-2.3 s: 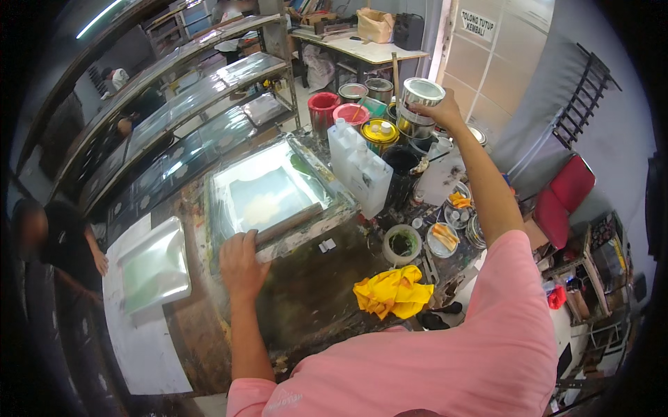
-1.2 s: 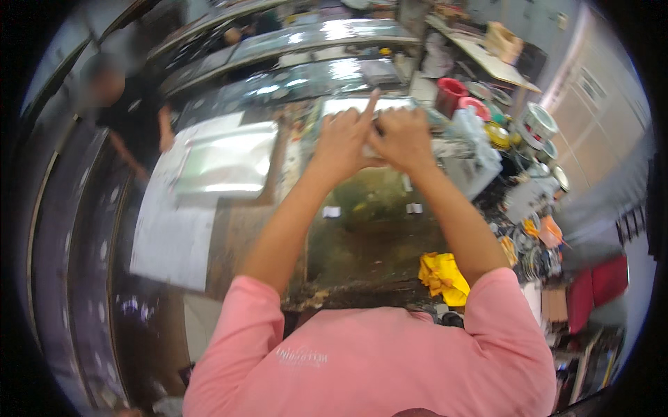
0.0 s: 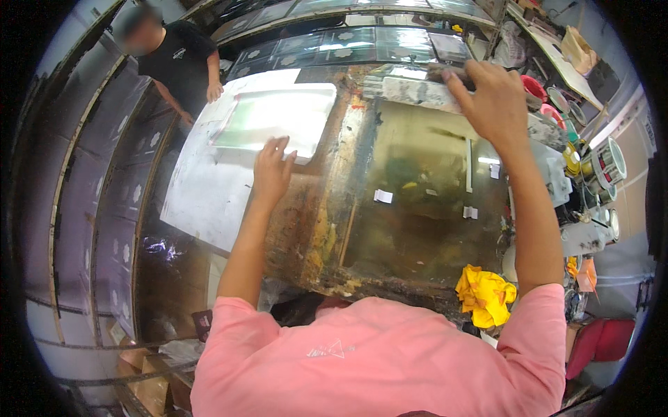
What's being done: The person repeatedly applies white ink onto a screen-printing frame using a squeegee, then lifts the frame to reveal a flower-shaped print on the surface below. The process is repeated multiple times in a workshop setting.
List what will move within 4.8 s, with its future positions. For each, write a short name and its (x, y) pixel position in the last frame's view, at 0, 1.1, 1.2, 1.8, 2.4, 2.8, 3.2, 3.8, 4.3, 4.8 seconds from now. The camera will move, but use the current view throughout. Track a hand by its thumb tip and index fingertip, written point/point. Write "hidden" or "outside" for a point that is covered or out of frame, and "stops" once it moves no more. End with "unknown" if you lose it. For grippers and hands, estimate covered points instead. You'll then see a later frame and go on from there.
screen-printing frame: (464, 102) (471, 81) (467, 80) (442, 69) (455, 79) (443, 145) (439, 149) (443, 147) (439, 145) (447, 143)
wooden squeegee: (461, 74) (449, 51) hidden hidden hidden (441, 177) (430, 203) (440, 101) (438, 116) (439, 180)
clear plastic sheet: (276, 122) (414, 147) (422, 154) (432, 158) (430, 156) hidden hidden hidden hidden hidden
left hand: (293, 152)/(287, 138) (448, 216)/(437, 170) (460, 223)/(449, 173) (464, 236)/(459, 186) (438, 167)/(416, 142) (402, 204)/(379, 172) (395, 220)/(368, 178) (395, 223)/(367, 175) (390, 212)/(362, 174) (390, 189)/(366, 162)
right hand: (449, 76)/(473, 80) (445, 44)/(470, 53) (444, 40)/(470, 51) (445, 25)/(471, 41) (445, 38)/(472, 52) (432, 183)/(438, 171) (424, 213)/(431, 198) (431, 104)/(442, 102) (428, 121)/(437, 115) (433, 185)/(447, 172)

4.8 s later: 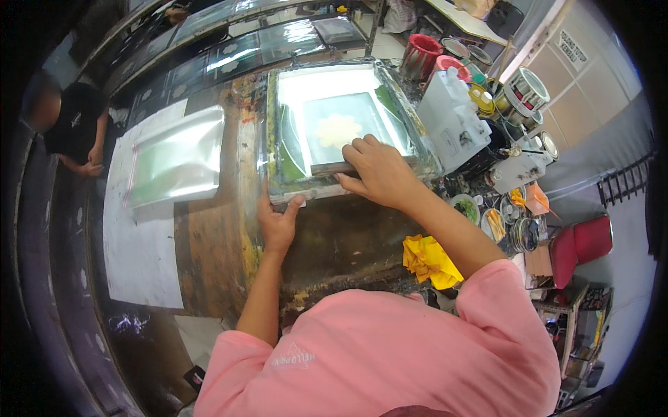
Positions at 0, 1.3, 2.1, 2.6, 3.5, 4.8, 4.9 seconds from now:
screen-printing frame: (342, 127) (333, 51) (332, 65) (333, 57) (328, 58) (340, 134) (340, 136)
wooden squeegee: (344, 168) (332, 25) (328, 36) (325, 26) hidden (347, 183) (347, 190)
clear plastic sheet: (175, 160) (175, 160) (176, 161) (236, 150) (333, 148) hidden hidden
left hand: (299, 193)/(269, 173) (189, 170)/(176, 160) (202, 180)/(192, 172) (285, 172)/(268, 165) (392, 211)/(365, 171) (314, 215)/(274, 187) (317, 220)/(277, 189)
right hand: (340, 175)/(351, 157) (317, 28)/(340, 21) (312, 42)/(349, 37) (304, 27)/(344, 29) (302, 20)/(340, 24) (344, 194)/(351, 182) (345, 201)/(349, 184)

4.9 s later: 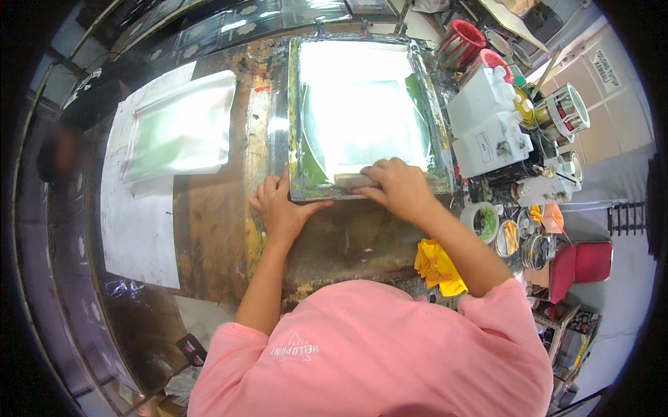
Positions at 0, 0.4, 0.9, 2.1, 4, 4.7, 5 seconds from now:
screen-printing frame: (365, 119) (365, 119) (362, 112) (367, 112) (387, 38) (369, 37) (365, 31)
wooden squeegee: (366, 180) (362, 93) (347, 70) (370, 79) (368, 1) (380, 10) (376, 1)
clear plastic sheet: hidden hidden hidden hidden (360, 115) (197, 120) hidden
left hand: (330, 206)/(288, 169) (329, 211)/(287, 167) (328, 205)/(284, 164) (327, 201)/(282, 162) (323, 135)/(295, 113) (167, 139)/(144, 133) (214, 157)/(199, 143)
right hand: (363, 192)/(369, 174) (347, 102)/(353, 91) (341, 76)/(347, 67) (362, 85)/(369, 76) (371, 5)/(405, 14) (380, 10)/(405, 7) (378, 4)/(405, 2)

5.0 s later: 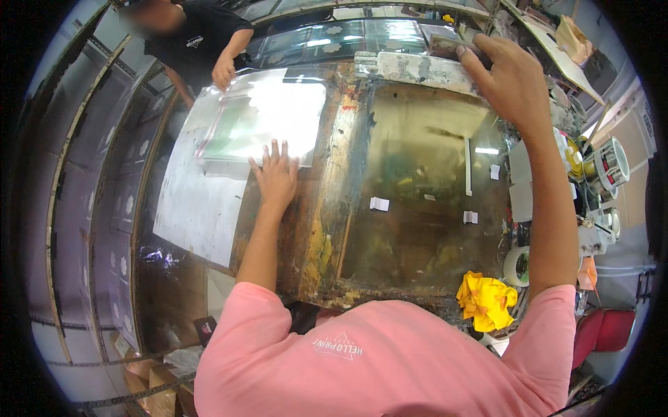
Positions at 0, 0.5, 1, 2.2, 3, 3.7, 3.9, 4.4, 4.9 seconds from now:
screen-printing frame: (451, 75) (462, 79) (463, 83) (460, 88) (458, 89) (459, 92) (457, 91) (455, 98) (438, 151)
wooden squeegee: (461, 50) (458, 48) hidden hidden hidden hidden hidden hidden (432, 199)
clear plastic sheet: (261, 127) (331, 130) (426, 158) (427, 160) (426, 160) (427, 161) (426, 161) (434, 163) hidden
left hand: (295, 158)/(282, 142) (364, 166)/(355, 152) (467, 234)/(460, 185) (470, 235)/(464, 188) (471, 233)/(457, 177) (467, 236)/(457, 196) (467, 236)/(457, 199) (441, 180)/(419, 154) (393, 218)/(366, 179)
right hand: (463, 53)/(483, 54) (457, 50)/(477, 53) (458, 46)/(481, 56) (456, 55)/(481, 63) (458, 56)/(481, 63) (457, 58)/(480, 65) (457, 57)/(480, 64) (457, 68)/(481, 76) (432, 205)/(439, 195)

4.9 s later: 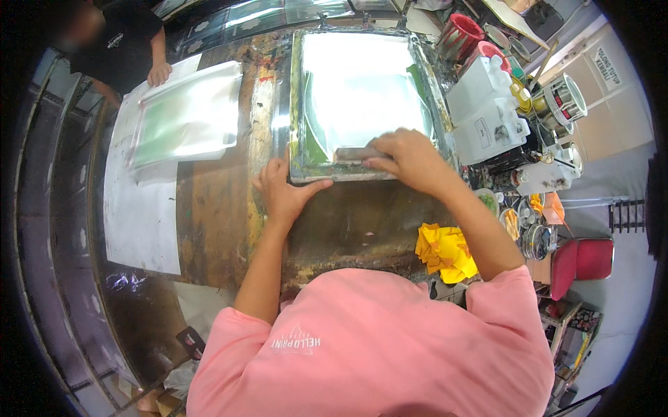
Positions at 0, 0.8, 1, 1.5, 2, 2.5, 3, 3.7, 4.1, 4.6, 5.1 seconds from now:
screen-printing frame: (365, 104) (368, 106) (363, 105) (369, 102) (387, 53) (395, 38) (386, 37) (363, 18) (370, 35) (386, 35) (369, 23)
wooden squeegee: (367, 155) (353, 58) (355, 67) (367, 146) (367, 14) outside outside outside (368, 1) outside hidden
clear plastic sheet: hidden hidden hidden hidden (357, 116) (358, 115) (338, 99) hidden hidden hidden hidden
clear plastic sheet: (188, 117) (188, 117) (188, 117) (188, 117) (188, 117) (188, 117) (188, 117) (183, 121) (182, 116) (285, 108) (351, 116)
left hand: (330, 184)/(294, 148) (329, 194)/(286, 151) (328, 191)/(285, 150) (323, 170)/(286, 141) (334, 175)/(292, 140) (341, 176)/(294, 148) (278, 107)/(257, 98) (220, 144)/(206, 128) (199, 129)/(199, 125) (322, 124)/(311, 123) (391, 179)/(363, 128)
right hand: (368, 162)/(374, 150) (344, 63)/(354, 55) (343, 74)/(352, 66) (361, 152)/(379, 139) (361, 9)/(391, 13) outside/(392, 3) outside/(393, 2) outside outside outside/(393, 1) outside

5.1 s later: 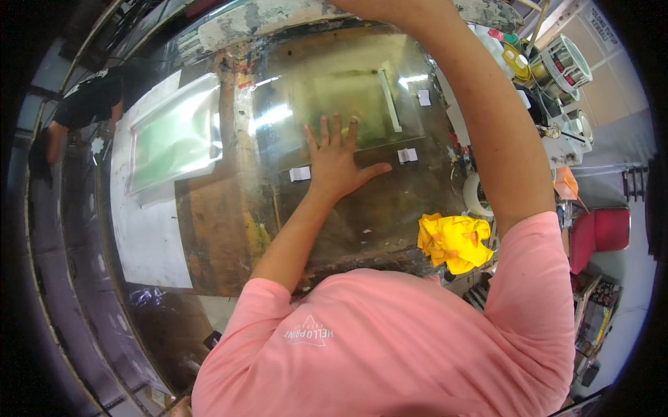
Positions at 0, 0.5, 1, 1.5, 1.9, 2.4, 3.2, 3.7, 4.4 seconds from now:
screen-printing frame: (318, 13) (305, 20) (317, 21) (336, 47) (351, 97) (350, 99) (348, 94) (344, 47) (329, 11)
wooden squeegee: hidden hidden hidden hidden (353, 152) (344, 73) (349, 149) (303, 12) outside
clear plastic sheet: (334, 109) (342, 113) (340, 114) (334, 122) hidden hidden hidden (340, 110) (294, 94)
left hand: (387, 170)/(351, 120) (393, 176)/(360, 125) (393, 179)/(372, 135) (304, 118)/(276, 95) (322, 184)/(280, 158) (325, 195)/(284, 165) (320, 180)/(274, 150) (315, 155)/(265, 128) (225, 123)/(210, 113)
right hand: outside outside outside (306, 11)/(349, 6) (351, 160)/(360, 145) (330, 88)/(335, 74) (346, 158)/(359, 139) (293, 13)/outside outside

